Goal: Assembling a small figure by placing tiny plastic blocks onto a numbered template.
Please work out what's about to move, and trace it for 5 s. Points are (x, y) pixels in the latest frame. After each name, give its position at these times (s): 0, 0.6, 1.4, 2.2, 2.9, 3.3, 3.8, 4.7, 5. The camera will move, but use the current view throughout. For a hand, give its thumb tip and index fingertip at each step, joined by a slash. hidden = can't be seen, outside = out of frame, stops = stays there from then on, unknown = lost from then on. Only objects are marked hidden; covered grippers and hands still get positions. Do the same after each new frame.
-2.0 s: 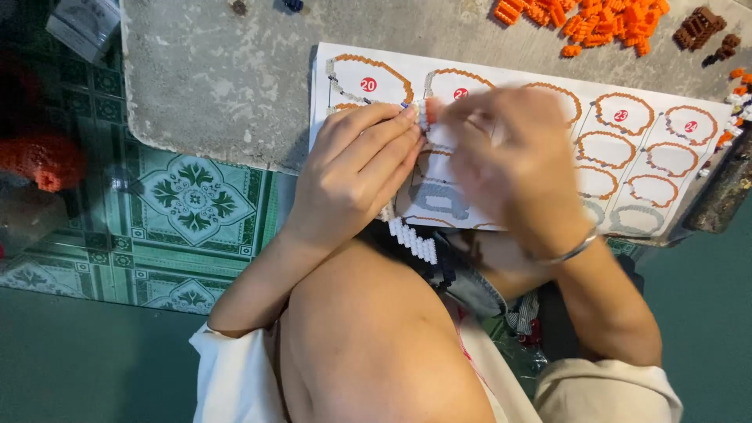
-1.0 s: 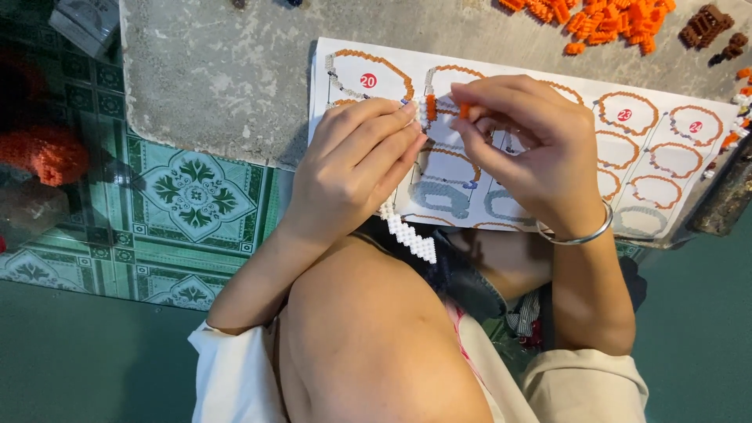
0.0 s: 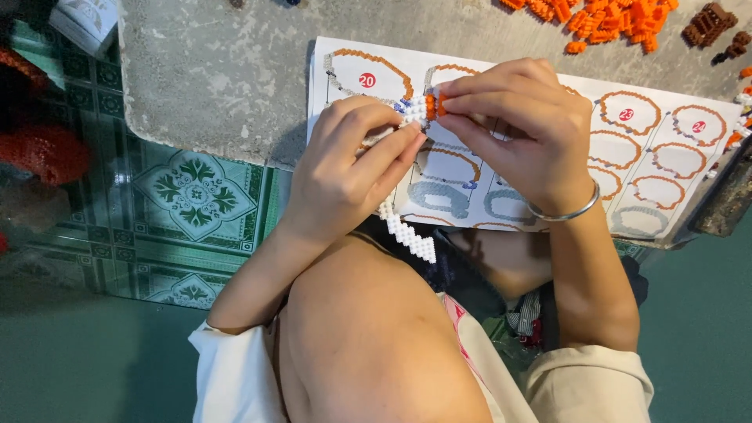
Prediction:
small orange block: (576, 47) (576, 47) (576, 47) (576, 47) (576, 47) (576, 47) (576, 47) (559, 49) (519, 66)
right hand: (435, 112)/(449, 111) (435, 115)/(450, 117) (440, 108)/(449, 114) (434, 111)/(445, 90) (431, 113)/(439, 92) (433, 114)/(440, 93) (431, 110)/(435, 93) (567, 43)/(577, 51) (530, 60)/(520, 57)

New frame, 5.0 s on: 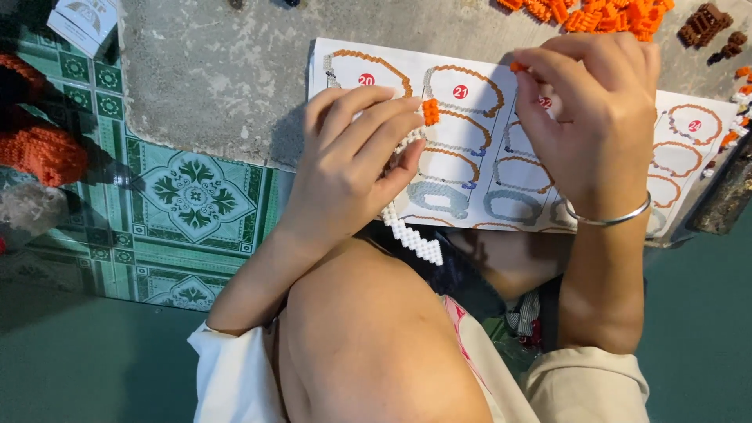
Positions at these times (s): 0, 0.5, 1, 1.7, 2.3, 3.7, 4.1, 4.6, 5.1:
white, navy and orange block assembly: (396, 223) (408, 214) (413, 217) (443, 166) (432, 166) (424, 165) (437, 170) (433, 168) (424, 165)
small orange block: (517, 66) hidden hidden hidden (424, 136) (416, 135) (432, 132) (428, 131) (418, 135)
left hand: (417, 132)/(419, 121) (415, 130)/(429, 91) (354, 139)/(404, 114) (395, 148)/(412, 111) (408, 147)/(403, 128) (408, 149)/(397, 128) (400, 146)/(397, 126) (405, 144)/(401, 126) (397, 144)/(394, 127)
right hand: (529, 60)/(518, 57) (482, 110)/(482, 98) (512, 195)/(505, 173) (469, 136)/(479, 123) (428, 142)/(434, 147) (430, 148)/(426, 146) (444, 143)/(440, 107) (438, 139)/(427, 120) (428, 149)/(426, 134)

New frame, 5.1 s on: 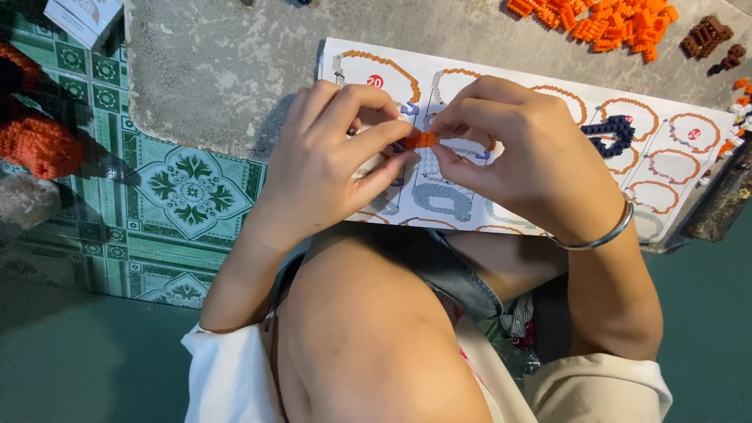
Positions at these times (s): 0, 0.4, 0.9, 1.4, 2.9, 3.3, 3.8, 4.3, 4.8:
small orange block: (431, 139) (431, 141) (429, 141) (430, 141) (431, 141) (429, 132) (440, 132) (451, 132) (446, 134)
right hand: (438, 152)/(436, 138) (437, 152)/(438, 141) (435, 150)/(439, 142) (440, 147)/(435, 136) (462, 131)/(445, 139) (443, 139)/(429, 117) (449, 144)/(440, 125) (449, 133)/(452, 127) (447, 135)/(446, 125)

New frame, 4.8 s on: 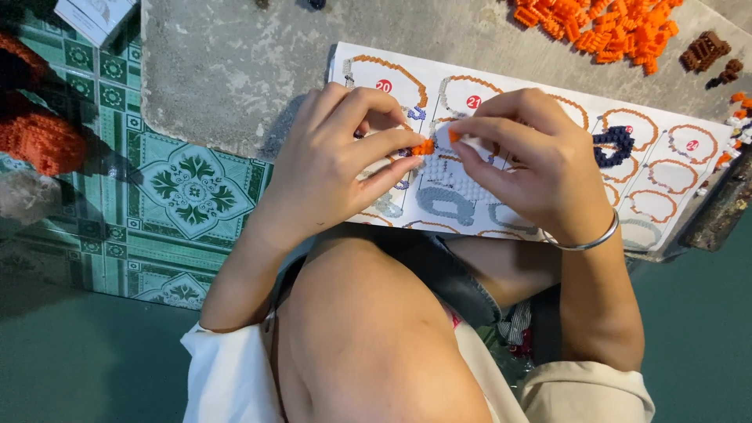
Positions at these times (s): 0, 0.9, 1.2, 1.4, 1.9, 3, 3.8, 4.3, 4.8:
white, navy and orange block assembly: (449, 176) (451, 178) (449, 178) (449, 178) (447, 178) (442, 178) (430, 205) (420, 219) (416, 225)
small orange block: (454, 136) (434, 145) (434, 145) (434, 145) (433, 145) (433, 145) hidden hidden (459, 138)
left hand: (421, 153)/(418, 135) (417, 152)/(418, 136) (416, 153)/(414, 136) (414, 151)/(412, 137) (412, 150)/(408, 139) (422, 159)/(416, 136) (413, 164)/(441, 126) (436, 157)/(436, 119) (431, 154)/(442, 119)
right hand: (454, 138)/(454, 128) (435, 154)/(438, 143) (434, 153)/(438, 142) (434, 151)/(441, 144) (432, 154)/(439, 144) (443, 149)/(446, 143) (490, 142)/(478, 135) (480, 151)/(477, 147) (466, 147)/(469, 149)

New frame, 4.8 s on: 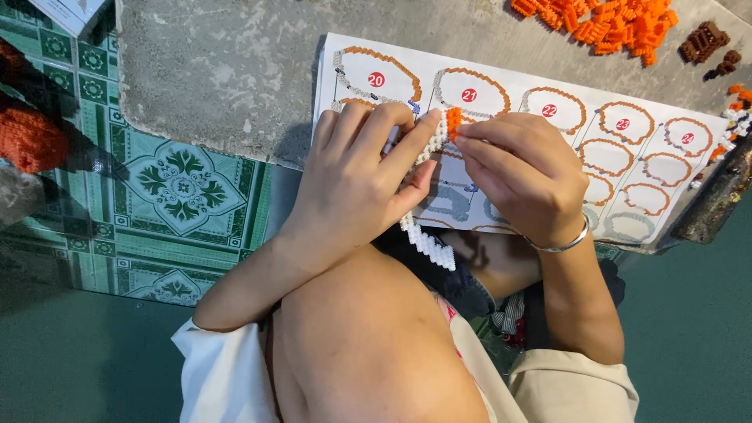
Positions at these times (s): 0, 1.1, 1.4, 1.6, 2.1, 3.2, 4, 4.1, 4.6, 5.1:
left hand: (425, 150)/(437, 114) (424, 152)/(436, 117) (412, 161)/(434, 117) (413, 162)/(434, 117) (424, 152)/(435, 117) (426, 152)/(437, 114) (423, 153)/(436, 115) (422, 151)/(435, 117) (416, 159)/(436, 118) (418, 159)/(437, 119)
right hand: (461, 143)/(464, 145) (464, 141)/(464, 144) (476, 138)/(461, 142) (469, 137)/(462, 140) (462, 137)/(467, 139) (461, 143)/(462, 138) (456, 144)/(461, 141) (456, 143)/(461, 140) (454, 135)/(470, 152) (460, 139)/(462, 143)

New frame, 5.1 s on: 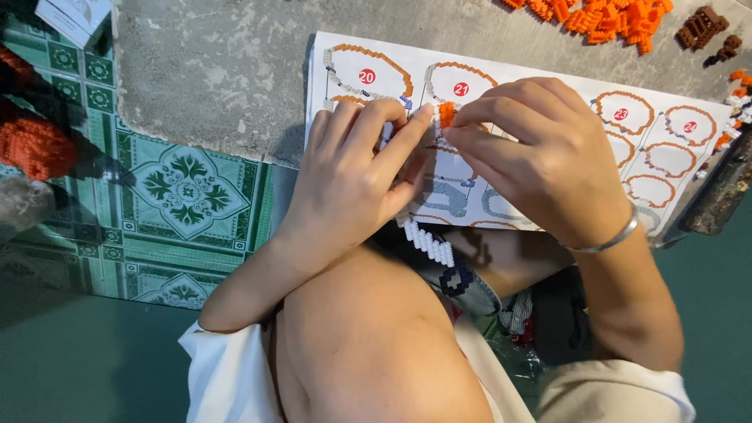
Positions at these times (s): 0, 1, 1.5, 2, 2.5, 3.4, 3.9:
white, navy and orange block assembly: (407, 221) (405, 220) (406, 217) (437, 147) (440, 270) (452, 239) (449, 236)
small orange block: (450, 121) (449, 125) (449, 128) (461, 141) (505, 280) (498, 240) (496, 236)
numbered paper instruction sheet: (516, 143) (516, 143) (516, 143) (522, 133) (533, 118) stops
left hand: (409, 154)/(426, 112) (417, 145)/(428, 111) (426, 153)/(427, 109) (447, 162)/(457, 108) (446, 291)/(468, 255) (457, 251)/(475, 214) (459, 247)/(474, 216)
right hand: (450, 132)/(452, 136) (450, 132)/(455, 140) (454, 129)/(460, 134) (460, 150)/(471, 145) (509, 298)/(521, 288) (492, 258)/(516, 248) (486, 254)/(518, 241)

